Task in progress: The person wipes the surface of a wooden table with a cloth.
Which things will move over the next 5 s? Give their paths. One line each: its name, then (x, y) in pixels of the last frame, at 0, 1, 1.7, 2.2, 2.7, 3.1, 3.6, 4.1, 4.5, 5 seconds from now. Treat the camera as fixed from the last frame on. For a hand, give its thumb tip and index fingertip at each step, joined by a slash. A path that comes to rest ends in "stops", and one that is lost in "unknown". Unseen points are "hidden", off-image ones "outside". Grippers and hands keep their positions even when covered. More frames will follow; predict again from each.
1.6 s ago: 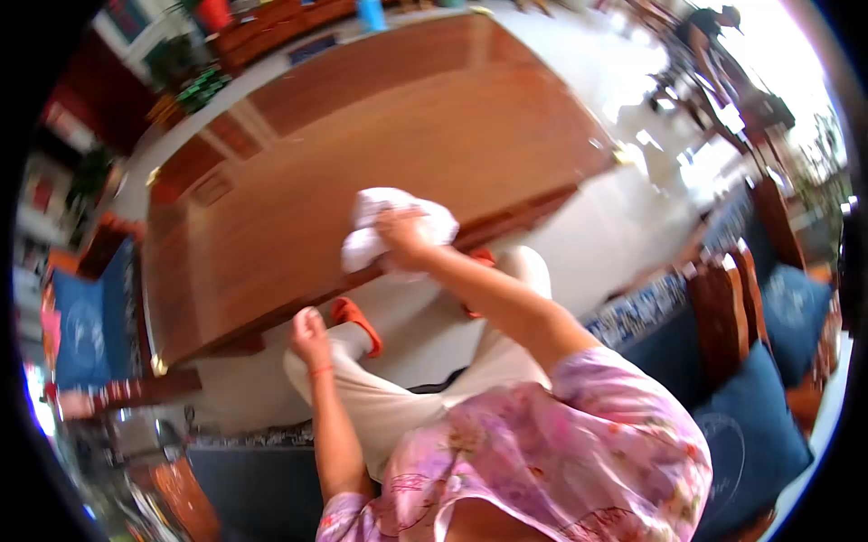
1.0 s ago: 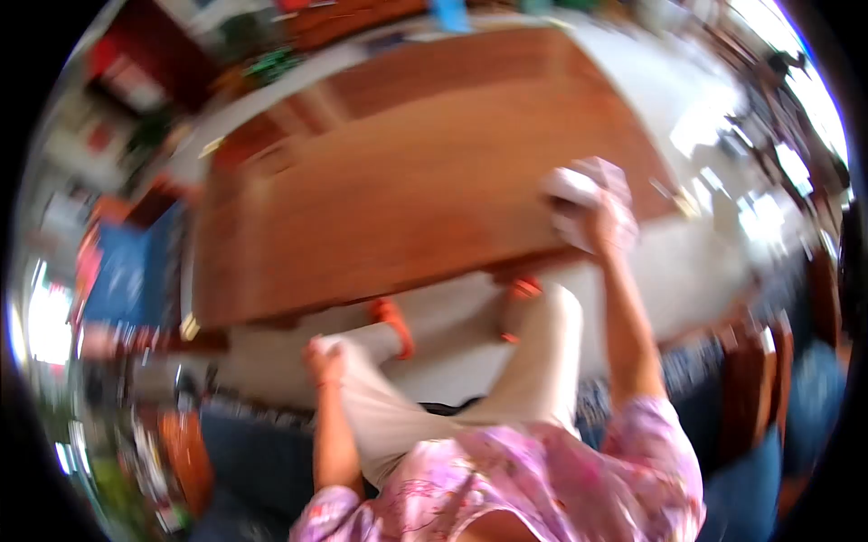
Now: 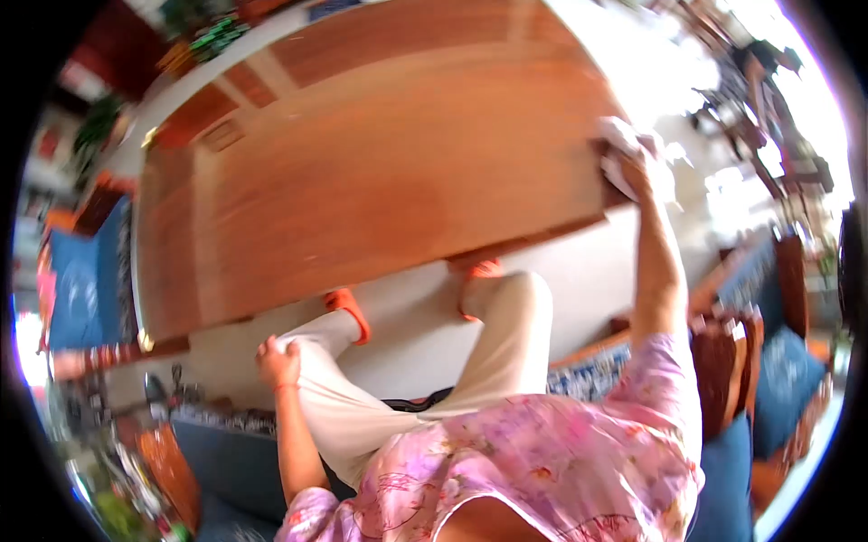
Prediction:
white cloth: (633, 159) (320, 254) (564, 157) (608, 128) (579, 98) (627, 114) (598, 165) (424, 194) (273, 248) (429, 124)
left hand: (293, 346)/(273, 338) (290, 346)/(273, 341) (296, 344)/(278, 337) (414, 317)/(411, 304) (424, 319)/(426, 301) (420, 317)/(421, 299) (413, 319)/(413, 302) (405, 320)/(408, 307) (411, 311)/(422, 291) (408, 311)/(415, 295)
right hand: (621, 149)/(630, 142) (310, 268)/(303, 247) (553, 153)/(556, 141) (595, 121)/(601, 120) (567, 93)/(578, 83) (620, 105)/(637, 110) (582, 156)/(605, 146) (409, 203)/(416, 175) (266, 260)/(257, 237) (421, 123)/(418, 114)

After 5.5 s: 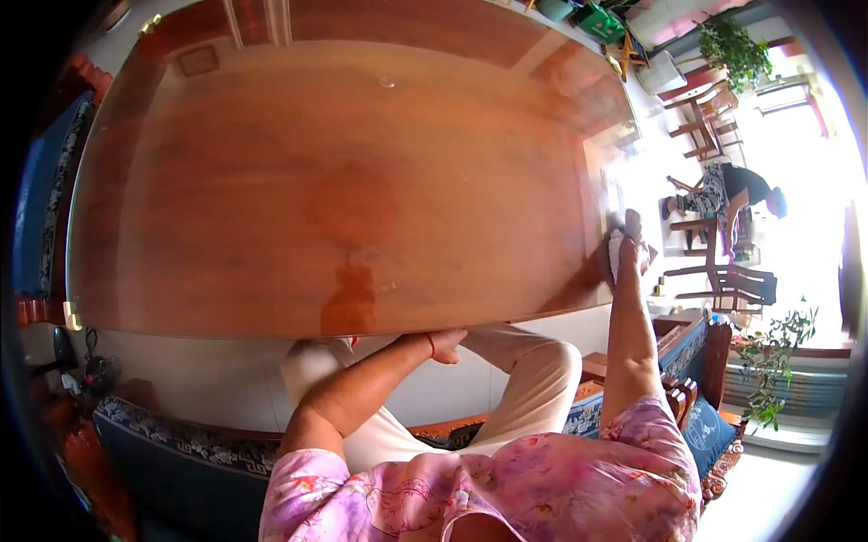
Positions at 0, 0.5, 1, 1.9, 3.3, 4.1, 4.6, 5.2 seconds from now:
white cloth: (627, 249) (479, 100) (233, 153) (557, 105) (598, 181) (356, 278) (590, 269) (655, 262)
left hand: (449, 359)/(448, 343) (452, 362)/(455, 345) (455, 354)/(460, 335) (450, 363)/(449, 340) (437, 371)/(433, 349) (385, 378)/(382, 374) (300, 290)/(280, 277) (312, 297)/(288, 275)
right hand: (624, 230)/(632, 239) (464, 97)/(475, 90) (215, 165)/(220, 142) (548, 98)/(558, 93) (585, 174)/(593, 166) (336, 298)/(328, 269) (575, 273)/(587, 258) (653, 253)/(660, 252)

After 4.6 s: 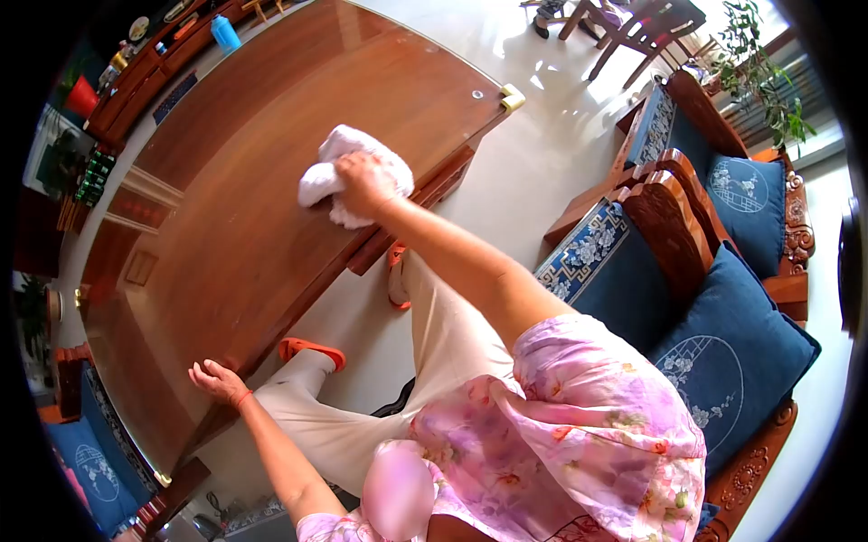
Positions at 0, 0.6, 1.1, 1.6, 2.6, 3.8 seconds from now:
white cloth: (355, 173) (474, 86) (364, 138) (258, 306) (455, 86) (377, 118)
right hand: (342, 191)/(340, 171) (460, 82)/(472, 73) (353, 147)/(351, 138) (256, 321)/(242, 308) (438, 86)/(446, 77) (363, 125)/(361, 111)

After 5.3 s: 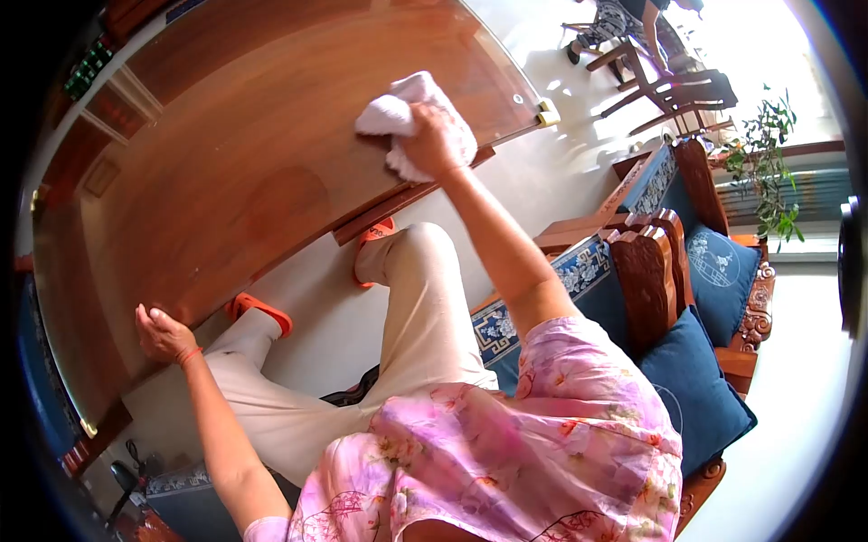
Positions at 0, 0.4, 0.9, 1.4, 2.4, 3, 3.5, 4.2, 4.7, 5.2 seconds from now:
white cloth: (419, 126) (507, 89) (511, 94) (408, 155) (420, 129) (452, 94) (451, 95) (413, 113) (166, 301) (279, 84)
left hand: (151, 310)/(139, 304) (151, 311)/(139, 306) (152, 310)/(140, 305) (156, 304)/(143, 302) (221, 350)/(215, 340) (320, 223)/(329, 195) (325, 212)/(329, 190) (319, 367)/(312, 367) (291, 359)/(286, 357) (294, 346)/(291, 344)
right hand: (403, 133)/(408, 114) (492, 85)/(507, 80) (496, 90)/(500, 76) (396, 166)/(394, 131) (412, 131)/(414, 118) (434, 86)/(449, 74) (434, 85)/(448, 74) (398, 114)/(404, 97) (170, 318)/(153, 300) (275, 86)/(281, 67)

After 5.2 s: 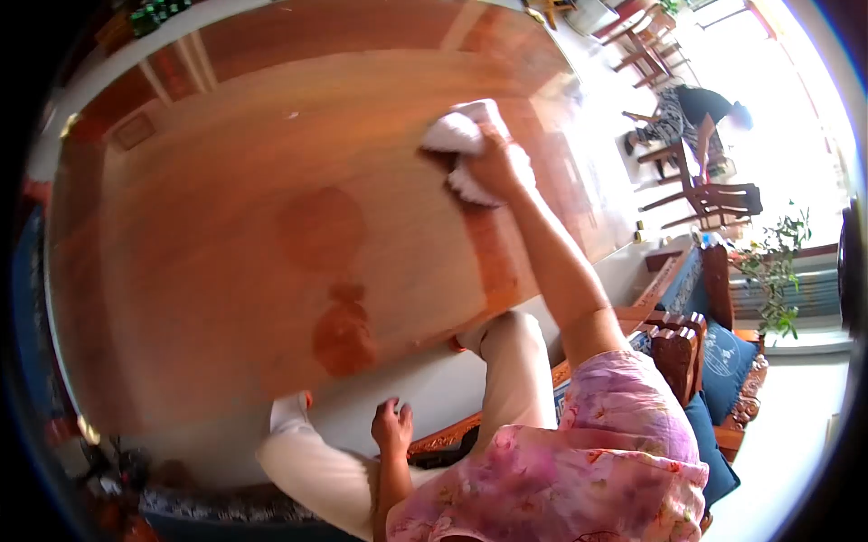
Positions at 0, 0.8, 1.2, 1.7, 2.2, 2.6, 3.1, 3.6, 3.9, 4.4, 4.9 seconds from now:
white cloth: (479, 150) (545, 199) (352, 296) (571, 184) (582, 127) (489, 81) (335, 96) (112, 207) (103, 273) (282, 160) (540, 183)
left hand: (406, 406)/(398, 402) (346, 444)/(339, 435) (369, 445)/(364, 430) (383, 411)/(379, 400) (364, 428)/(363, 407) (365, 426)/(363, 408) (343, 427)/(341, 414) (332, 419)/(341, 397) (313, 414)/(328, 402) (248, 462)/(234, 444) (236, 472)/(203, 455)
right hand: (477, 152)/(483, 132) (535, 193)/(544, 189) (348, 304)/(346, 276) (562, 176)/(575, 171) (577, 124)/(588, 130) (482, 81)/(492, 69) (310, 104)/(322, 80) (108, 226)/(108, 206) (100, 294)/(92, 274) (257, 176)/(268, 149) (526, 180)/(538, 167)

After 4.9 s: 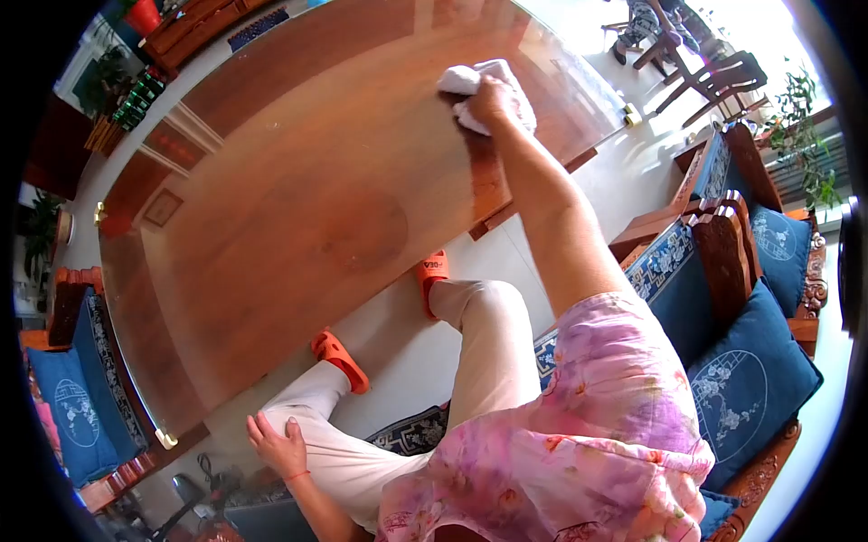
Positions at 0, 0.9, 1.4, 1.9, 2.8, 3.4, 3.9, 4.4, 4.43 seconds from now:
white cloth: (490, 95) (359, 167) (223, 357) (314, 269) (522, 151) (523, 149) (524, 138) (369, 221) (354, 233)
left hand: (288, 426)/(257, 415) (284, 409)/(261, 406) (280, 408)/(264, 408) (283, 411)/(262, 409) (339, 246)/(332, 228) (370, 170)/(364, 151) (311, 386)/(306, 383) (281, 425)/(257, 416) (280, 425)/(257, 417)
right hand: (474, 97)/(483, 84) (345, 179)/(341, 164) (221, 375)/(209, 362) (309, 286)/(300, 267) (511, 145)/(520, 133) (511, 143)/(521, 131) (502, 134)/(528, 121) (357, 228)/(351, 198) (343, 243)/(334, 212)

